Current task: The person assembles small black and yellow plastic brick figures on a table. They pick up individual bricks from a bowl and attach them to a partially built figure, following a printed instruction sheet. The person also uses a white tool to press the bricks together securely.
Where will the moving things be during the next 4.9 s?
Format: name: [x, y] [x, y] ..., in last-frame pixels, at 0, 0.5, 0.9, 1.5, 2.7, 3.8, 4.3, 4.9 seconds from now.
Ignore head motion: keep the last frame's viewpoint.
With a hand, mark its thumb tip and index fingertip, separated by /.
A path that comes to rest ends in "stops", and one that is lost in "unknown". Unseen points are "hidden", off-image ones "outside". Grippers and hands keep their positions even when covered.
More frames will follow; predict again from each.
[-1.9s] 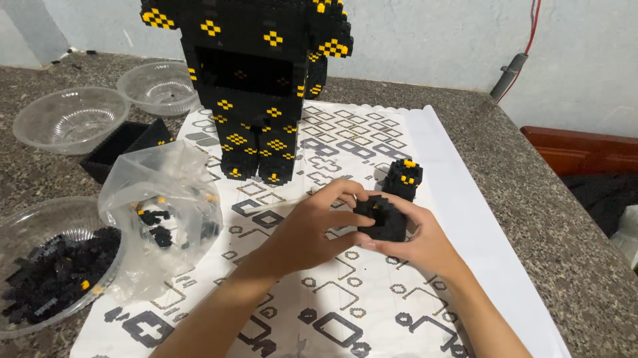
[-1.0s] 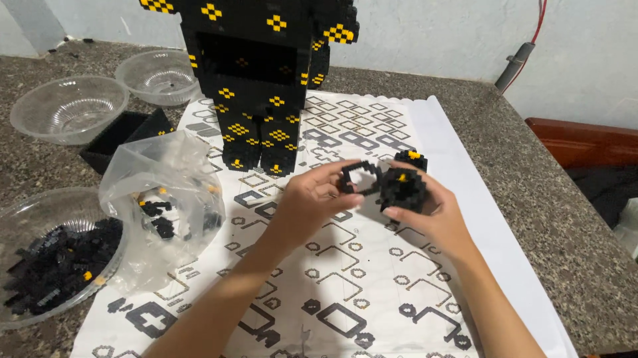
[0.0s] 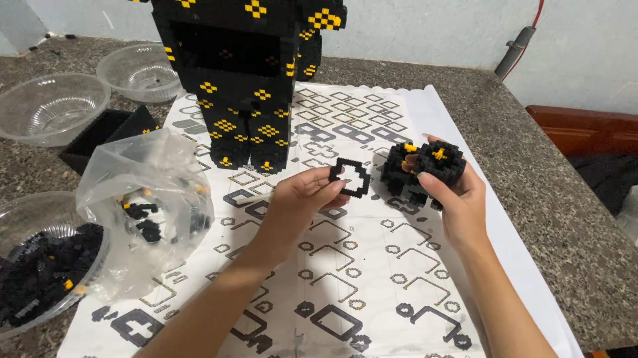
small black and yellow brick assembly: [438, 169] [423, 177] [399, 196] [382, 207] [372, 211] [372, 212] [372, 213] [378, 205]
black brick ring: [350, 177] [351, 172] [356, 172] [359, 187] [364, 192] [368, 188] hidden hidden
small white plastic hammer: hidden [257, 197] [257, 197] hidden hidden hidden hidden [317, 178]
left hand: [339, 183]/[342, 175] [342, 190]/[343, 172] [347, 190]/[340, 167] [361, 200]/[360, 177] [360, 204]/[357, 188] [358, 196]/[358, 187] [360, 189]/[359, 186] [325, 174]/[323, 172]
right hand: [420, 175]/[430, 141] [406, 186]/[411, 150] [385, 209]/[386, 170] [377, 228]/[378, 178] [366, 233]/[372, 170] [368, 228]/[379, 191] [367, 220]/[377, 185] [373, 206]/[383, 174]

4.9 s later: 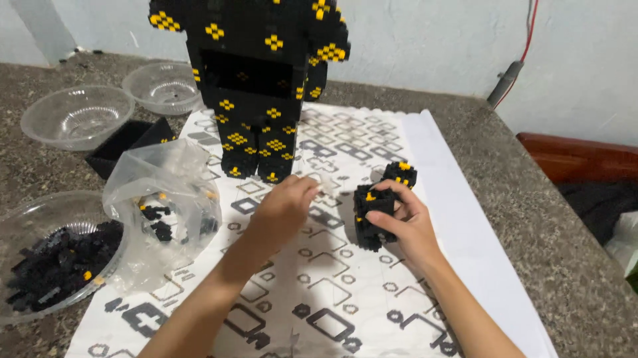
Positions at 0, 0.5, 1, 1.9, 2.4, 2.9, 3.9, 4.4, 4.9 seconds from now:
small black and yellow brick assembly: [374, 216] [375, 218] [374, 219] [384, 224] [385, 217] stops
small white plastic hammer: [319, 188] [357, 187] [362, 192] [390, 207] [392, 187] [385, 190] [383, 207] [375, 198] [368, 186]
left hand: [326, 186]/[324, 185] [350, 192]/[358, 184] [347, 195]/[357, 186] [371, 208]/[374, 205] [373, 192]/[382, 185] [372, 201]/[377, 183] [351, 188]/[355, 174] [363, 213]/[356, 202] [360, 202]/[358, 214]
right hand: [369, 216]/[379, 188] [368, 220]/[378, 190] [364, 226]/[376, 190] [363, 227]/[371, 192] [363, 228]/[374, 207] [361, 233]/[375, 195] [358, 232]/[366, 196] [358, 237]/[368, 194] [361, 229]/[378, 183]

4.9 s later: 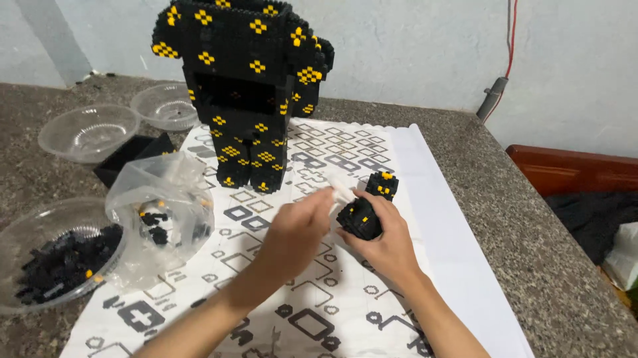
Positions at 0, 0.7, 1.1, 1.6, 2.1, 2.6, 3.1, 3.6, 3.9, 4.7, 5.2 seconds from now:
small white plastic hammer: [336, 192] [337, 187] [340, 206] [340, 197] [331, 188] [337, 185] [336, 178] [333, 194] [336, 189] [324, 150] [316, 183]
left hand: [335, 208]/[336, 220] [342, 185]/[348, 191] [335, 208]/[345, 211] [341, 214]/[333, 208] [333, 200]/[331, 211] [363, 236]/[340, 199] [332, 181]/[338, 198] [323, 207]/[331, 197] [329, 204]/[334, 199] [318, 162]/[327, 146] [311, 192]/[316, 195]
right hand: [340, 234]/[356, 191] [339, 233]/[349, 200] [336, 236]/[350, 197] [338, 234]/[361, 188] [341, 232]/[369, 182] [331, 252]/[348, 196] [341, 229]/[347, 206] [340, 231]/[363, 193] [340, 228]/[368, 187] [353, 220]/[351, 197] [348, 226]/[355, 204]

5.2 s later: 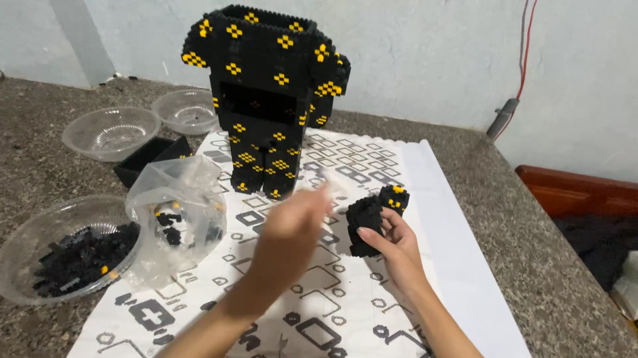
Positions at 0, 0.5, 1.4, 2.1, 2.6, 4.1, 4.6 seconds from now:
small white plastic hammer: [332, 189] [339, 187] [331, 240] stops
left hand: [327, 198]/[331, 201] [331, 203]/[330, 206] [346, 212]/[352, 204] [345, 221]/[354, 215] [344, 219]/[351, 209] [351, 235]/[353, 211] [351, 236]/[353, 212]
right hand: [359, 233]/[366, 212] [351, 235]/[365, 217] [359, 227]/[370, 205] [379, 216]/[365, 212] [371, 222]/[364, 210] [437, 201]/[438, 192] [436, 199]/[438, 195]

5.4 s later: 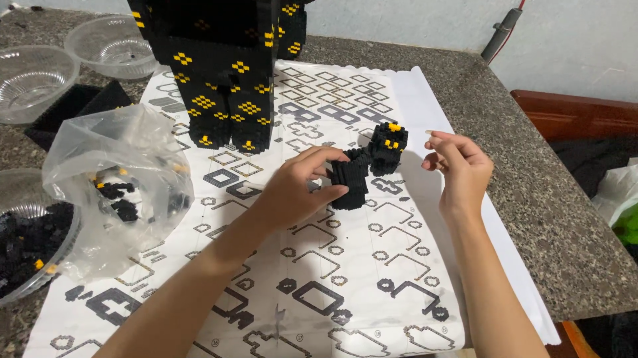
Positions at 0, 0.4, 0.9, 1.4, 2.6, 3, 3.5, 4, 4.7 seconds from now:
small black and yellow brick assembly: [350, 180] [350, 180] [349, 180] [346, 180] [332, 161] [304, 146] [314, 154] [346, 165] [353, 165]
left hand: [345, 191]/[346, 161] [346, 190]/[346, 160] [346, 187]/[345, 162] [343, 185]/[340, 165] [331, 165]/[329, 152] [324, 168]/[308, 134] [323, 177]/[305, 134] [353, 195]/[351, 139] [344, 183]/[334, 128]
right hand: [433, 140]/[435, 135] [436, 136]/[439, 130] [434, 143]/[436, 134] [432, 142]/[434, 134] [438, 141]/[435, 134] [428, 142]/[427, 136] [422, 144]/[420, 138] [357, 198]/[358, 141] [361, 193]/[359, 147]

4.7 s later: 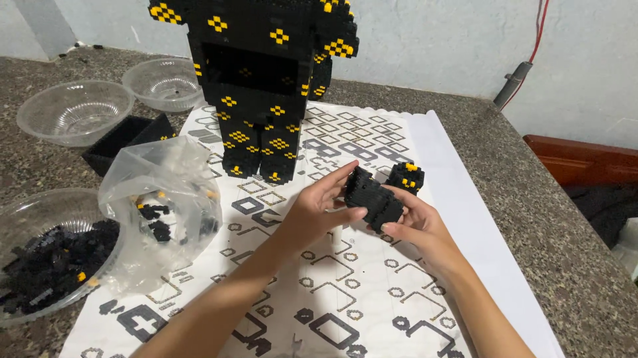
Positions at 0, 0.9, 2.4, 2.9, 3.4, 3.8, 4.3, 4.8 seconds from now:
small black and yellow brick assembly: [373, 201] [374, 208] [381, 229] stops
left hand: [365, 218]/[357, 166] [353, 215]/[350, 170] [363, 226]/[371, 205] [360, 224]/[371, 205] [360, 226]/[375, 198] [360, 226]/[376, 190] [363, 232]/[375, 195] [362, 232]/[371, 199]
right hand: [380, 228]/[379, 185] [392, 222]/[382, 192] [375, 234]/[370, 213] [371, 236]/[370, 210] [372, 236]/[374, 204] [373, 230]/[374, 205] [380, 223]/[370, 211] [379, 226]/[368, 216]

